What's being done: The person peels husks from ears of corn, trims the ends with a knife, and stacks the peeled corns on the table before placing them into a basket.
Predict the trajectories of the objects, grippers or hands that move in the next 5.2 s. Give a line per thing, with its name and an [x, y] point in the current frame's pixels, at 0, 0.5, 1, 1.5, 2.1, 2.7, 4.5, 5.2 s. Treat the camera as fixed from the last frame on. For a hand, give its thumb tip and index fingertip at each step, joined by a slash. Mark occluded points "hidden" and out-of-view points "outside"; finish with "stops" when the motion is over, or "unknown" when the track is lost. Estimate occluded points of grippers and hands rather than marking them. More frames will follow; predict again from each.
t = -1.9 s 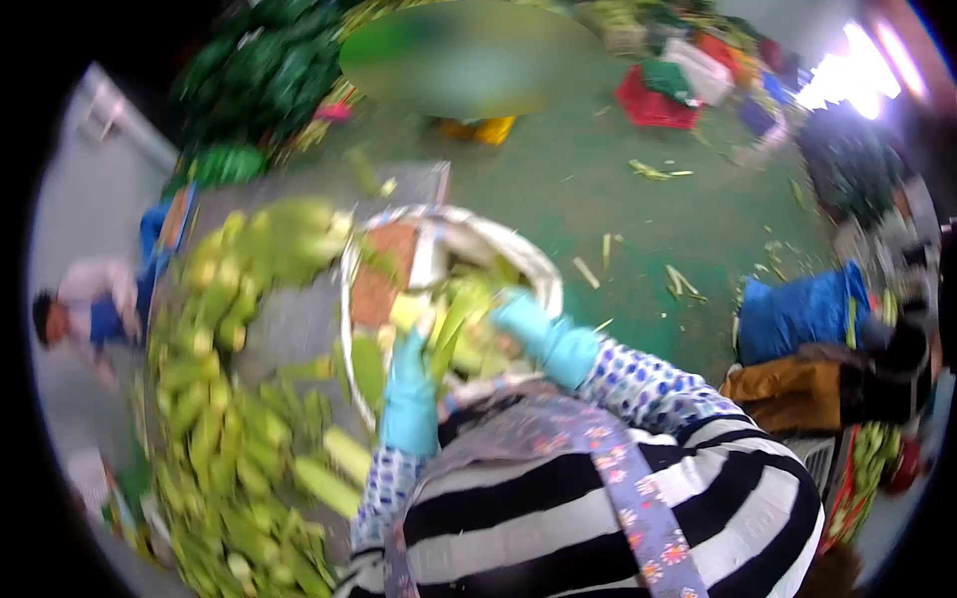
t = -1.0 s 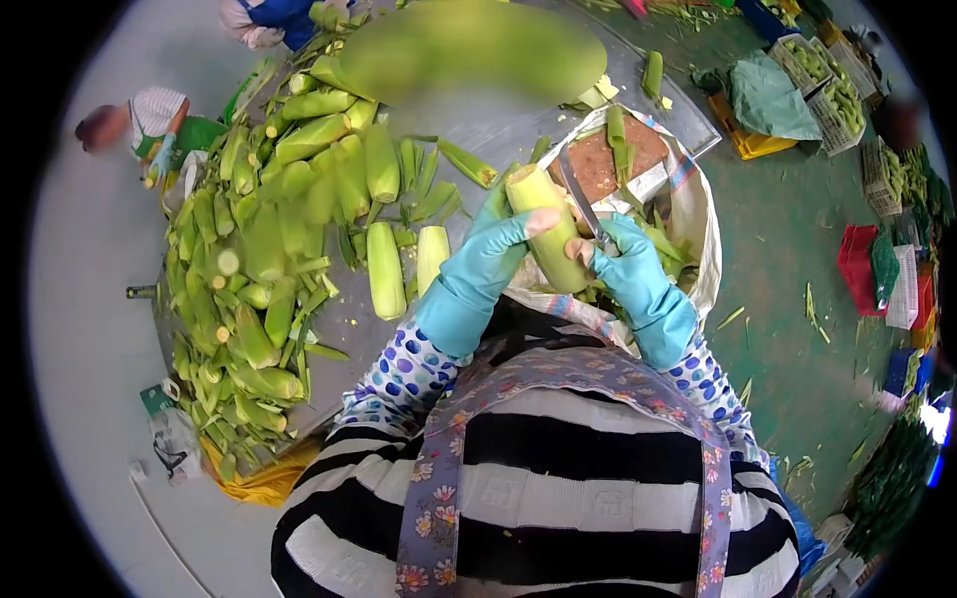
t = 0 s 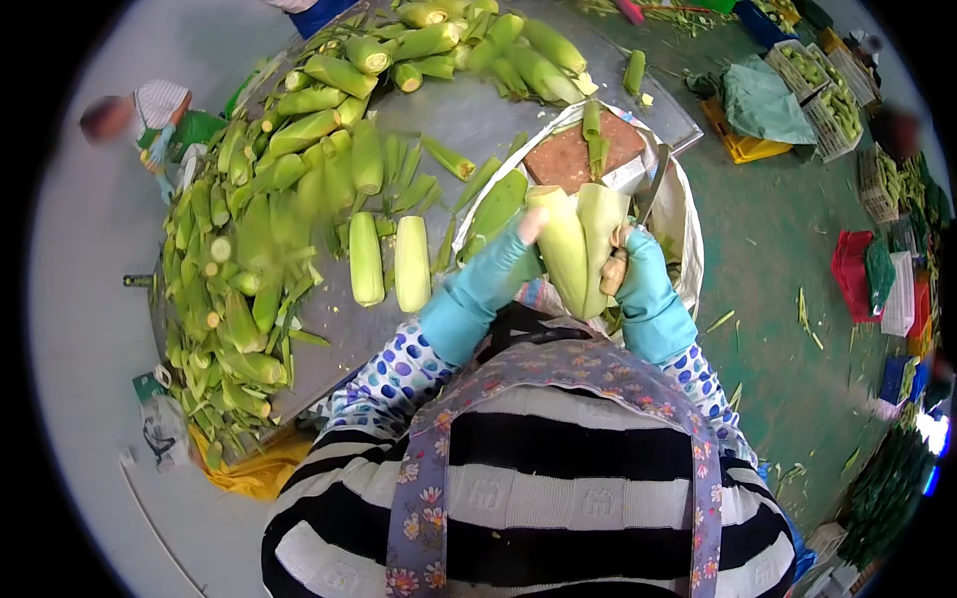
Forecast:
small knife: [649, 194] [738, 220] [683, 202] [607, 184] [601, 225] [581, 286] [637, 306] [572, 213]
ear of corn: [559, 248] [420, 206] [457, 188] [514, 206] [552, 286] [582, 301] hidden [385, 241]
ear of corn: [541, 75] [541, 75] [541, 75] [541, 75] [541, 75] [541, 75] [545, 75] [566, 176]
left hand: [556, 229]/[574, 207] [385, 173]/[408, 170] [419, 164]/[436, 166] [463, 186]/[491, 185] [568, 310]/[570, 279] [598, 333]/[593, 295] [548, 58]/[554, 76] [561, 135]/[593, 148]
right hand: [620, 223]/[605, 217] [712, 219]/[700, 220] [644, 212]/[621, 215] [591, 207]/[568, 202] [603, 269]/[595, 248] [614, 315]/[612, 292] [630, 337]/[633, 323] [595, 251]/[612, 184]

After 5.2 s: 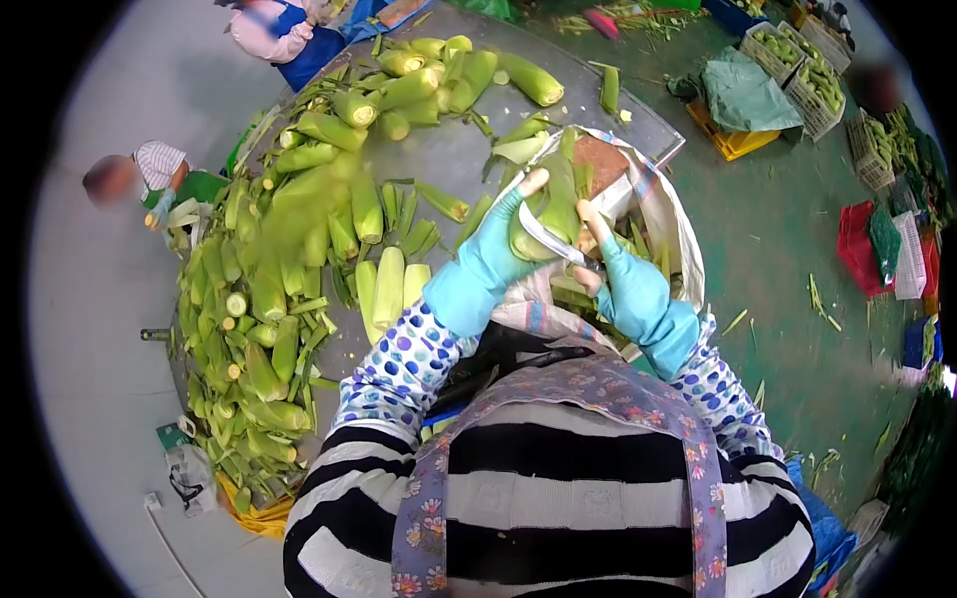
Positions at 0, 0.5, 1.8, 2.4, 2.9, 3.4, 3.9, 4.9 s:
small knife: [556, 244] [605, 236] [614, 232] [751, 203] [600, 236] [616, 247] [637, 216] [595, 222]
ear of corn: [547, 209] [564, 271] [545, 257] [569, 278] [574, 280] [563, 281] [540, 252] [556, 268]
left hand: [536, 171]/[569, 178] [564, 222]/[598, 233] [514, 235]/[560, 222] [553, 287]/[594, 256] [589, 307]/[594, 267] [573, 309]/[573, 243] [578, 286]/[575, 259] [576, 290]/[571, 253]
right hand: [583, 277]/[590, 211] [617, 277]/[615, 235] [607, 285]/[602, 249] [747, 252]/[705, 242] [587, 287]/[604, 250] [594, 259]/[589, 240] [599, 261]/[589, 239] [574, 269]/[569, 235]

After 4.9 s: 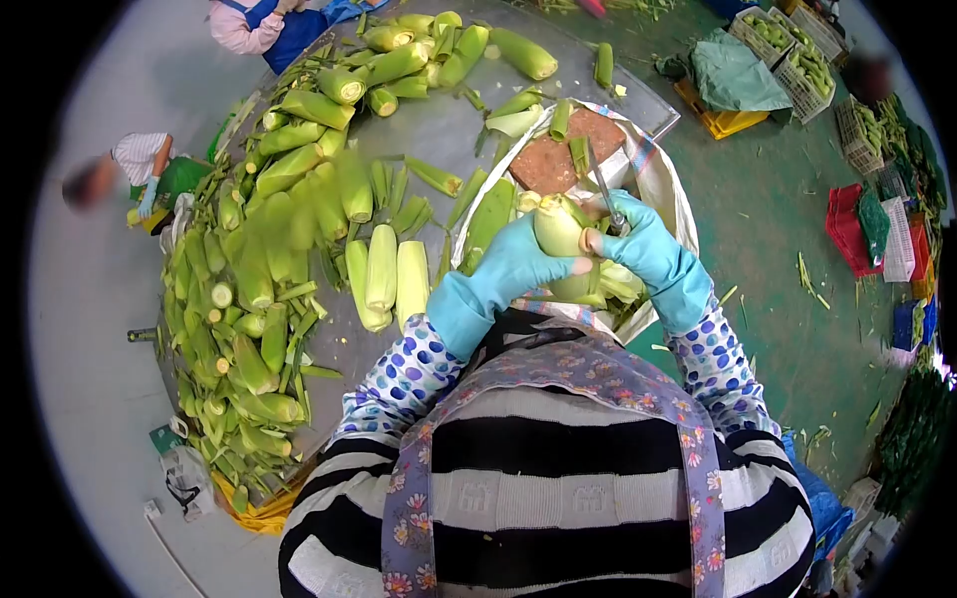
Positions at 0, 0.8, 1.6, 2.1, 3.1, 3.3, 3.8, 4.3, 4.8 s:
small knife: [604, 191] hidden [592, 200] [602, 224] hidden hidden [637, 226] [567, 263] [610, 274]
ear of corn: [562, 239] [551, 217] [546, 236] [562, 253] [447, 198] [517, 212] [530, 283] [567, 300] [579, 299]
left hand: [586, 261]/[577, 223] [585, 247]/[586, 206] [535, 226]/[552, 189] [576, 269]/[579, 221] [414, 166]/[426, 160] [490, 180]/[503, 174] [568, 274]/[566, 258] [597, 290]/[601, 281] [611, 302]/[609, 287]
right hand: [584, 239]/[576, 204] [617, 227]/[607, 206] [579, 251]/[568, 222] [590, 266]/[588, 251] [695, 244]/[680, 240] [607, 235]/[588, 222] [641, 265]/[644, 244] [606, 283]/[603, 250] [622, 287]/[616, 270]

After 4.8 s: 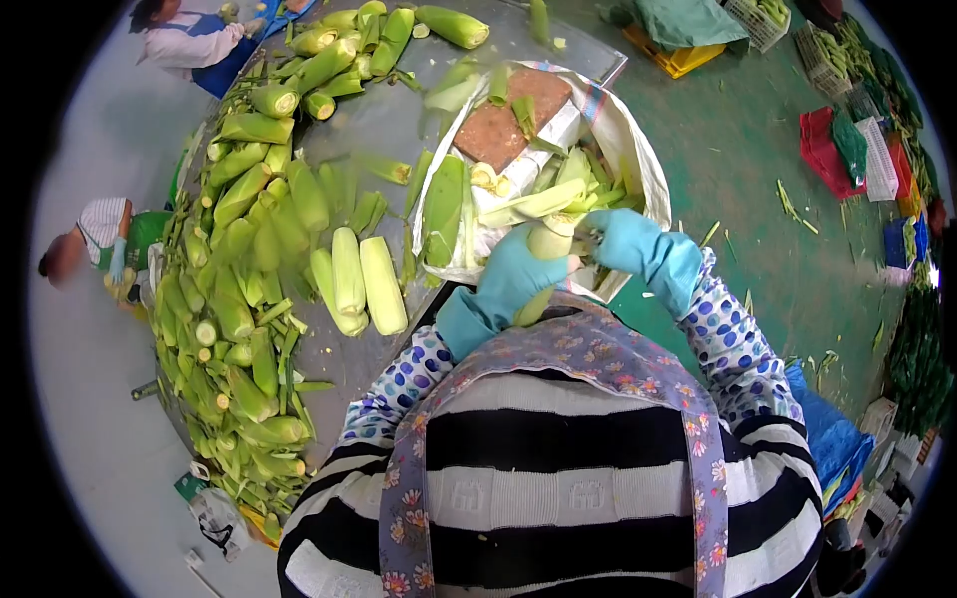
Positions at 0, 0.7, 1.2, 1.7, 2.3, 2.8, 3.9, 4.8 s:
small knife: [576, 233] [590, 208] [516, 237] [600, 225] [533, 235] [538, 239] [501, 30] [513, 115]
ear of corn: [543, 266] [509, 261] [512, 268] [500, 270] [521, 268] [532, 256] [298, 285] [308, 308]
ear of corn: [452, 25] [452, 25] [452, 25] [452, 25] [452, 25] [452, 25] [452, 25] [410, 71]
left hand: [577, 264]/[573, 248] [540, 253]/[530, 207] [557, 267]/[562, 229] [540, 264]/[541, 242] [557, 283]/[549, 239] [568, 279]/[556, 227] [301, 295]/[292, 293] [273, 236]/[279, 223]
right hand: [590, 245]/[581, 228] [616, 230]/[608, 200] [563, 256]/[561, 231] [624, 249]/[625, 237] [576, 255]/[573, 230] [580, 259]/[575, 230] [485, 44]/[493, 30] [438, 78]/[443, 81]

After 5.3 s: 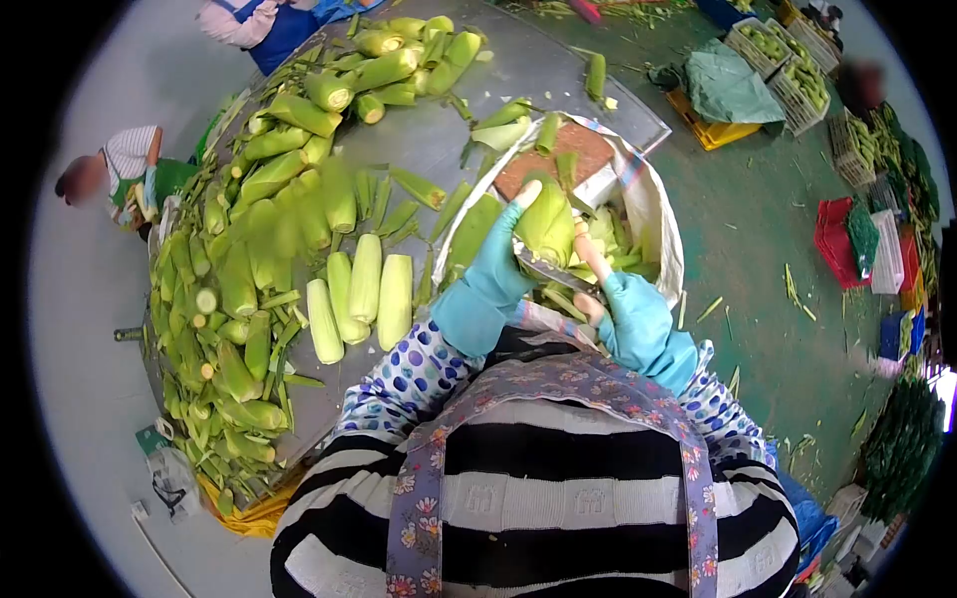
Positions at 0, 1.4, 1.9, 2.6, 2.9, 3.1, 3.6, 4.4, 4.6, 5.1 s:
small knife: [556, 274] [608, 213] [572, 219] [567, 241] [601, 238] [605, 244] [638, 195] [589, 242] [588, 247] [584, 249]
ear of corn: [546, 221] [508, 274] [554, 272] [554, 261] [560, 263] [557, 266] [555, 250] [545, 255] stops
left hand: [532, 192]/[568, 200] [473, 247]/[537, 254] [578, 293]/[577, 255] [577, 287]/[576, 261] [589, 293]/[580, 263] [587, 297]/[578, 263] [585, 290]/[585, 245] [557, 247]/[558, 236] [561, 259]/[564, 245] [564, 296]/[553, 238]
right hand: [586, 305]/[591, 243] [603, 243]/[601, 231] [572, 261]/[576, 244] [574, 272]/[581, 251] [585, 249]/[598, 239] [590, 251]/[597, 232] [602, 250]/[586, 234] [567, 263]/[562, 236] [571, 266]/[566, 247] [570, 254]/[568, 225]

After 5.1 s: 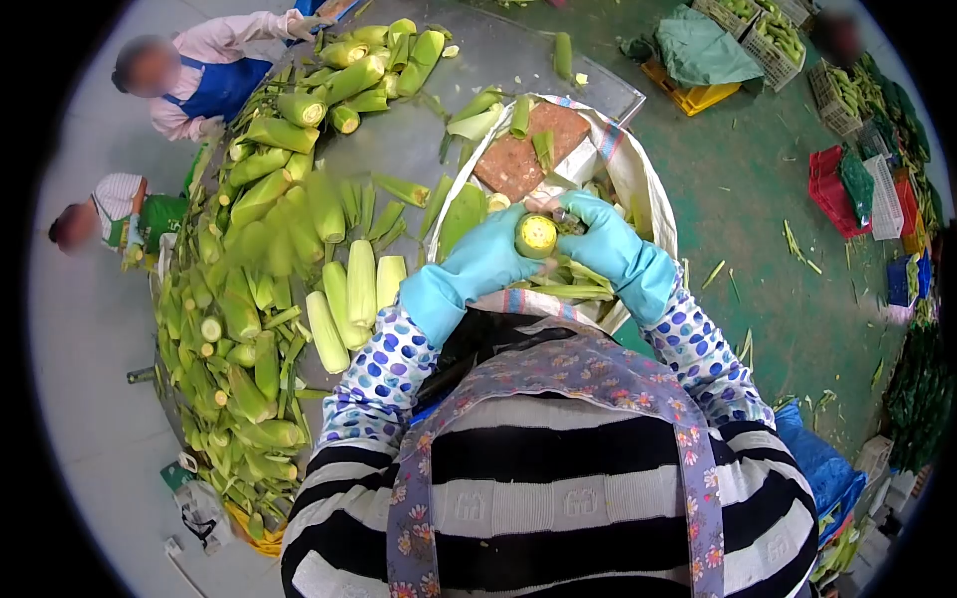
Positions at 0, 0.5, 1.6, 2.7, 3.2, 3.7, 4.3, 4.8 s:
small knife: [568, 223] hidden [668, 181] hidden [563, 263] [570, 268] [587, 253] [604, 239]
ear of corn: [537, 236] [502, 218] [463, 219] [582, 291] [555, 290] [559, 287] [598, 284] [552, 268]
left hand: [554, 272]/[536, 217] [531, 233]/[515, 201] [425, 208]/[442, 182] [607, 301]/[617, 278] [582, 302]/[586, 275] [580, 311]/[578, 283] [599, 297]/[613, 243] [576, 259]/[582, 236]
right hand: [555, 230]/[550, 201] [597, 219]/[595, 213] [651, 227]/[632, 232] [632, 299]/[629, 270] [604, 280]/[594, 253] [601, 281]/[591, 251] [612, 232]/[577, 247] [591, 248]/[582, 224]

